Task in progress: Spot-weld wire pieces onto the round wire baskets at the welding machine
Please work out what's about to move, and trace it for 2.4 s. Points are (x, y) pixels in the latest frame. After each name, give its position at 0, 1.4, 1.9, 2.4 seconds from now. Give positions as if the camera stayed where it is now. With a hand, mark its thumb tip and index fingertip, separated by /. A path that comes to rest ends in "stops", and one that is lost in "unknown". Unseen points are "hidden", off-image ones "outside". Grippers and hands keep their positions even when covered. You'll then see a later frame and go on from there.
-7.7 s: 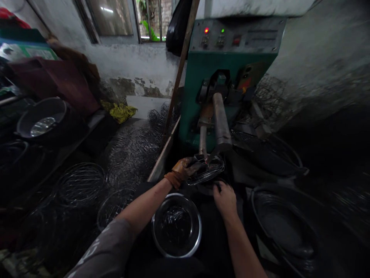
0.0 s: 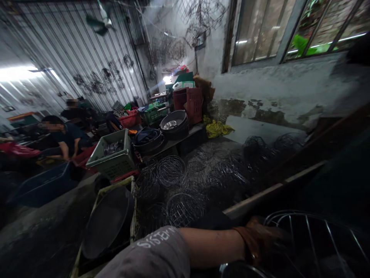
round wire basket: (315, 247) (304, 240) (340, 269) (342, 265)
left hand: (274, 220)/(283, 236) (275, 224)/(280, 235) (287, 230)/(277, 223) (299, 232)/(283, 217)

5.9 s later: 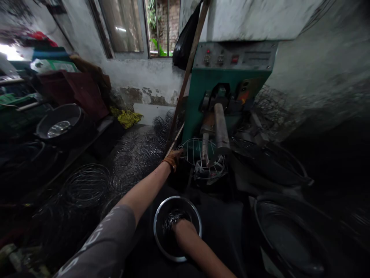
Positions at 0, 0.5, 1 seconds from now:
small bent wire piece: hidden (184, 211) (214, 181)
right hand: (177, 234)/(173, 237) (182, 214)/(181, 210) (208, 177)/(211, 181)

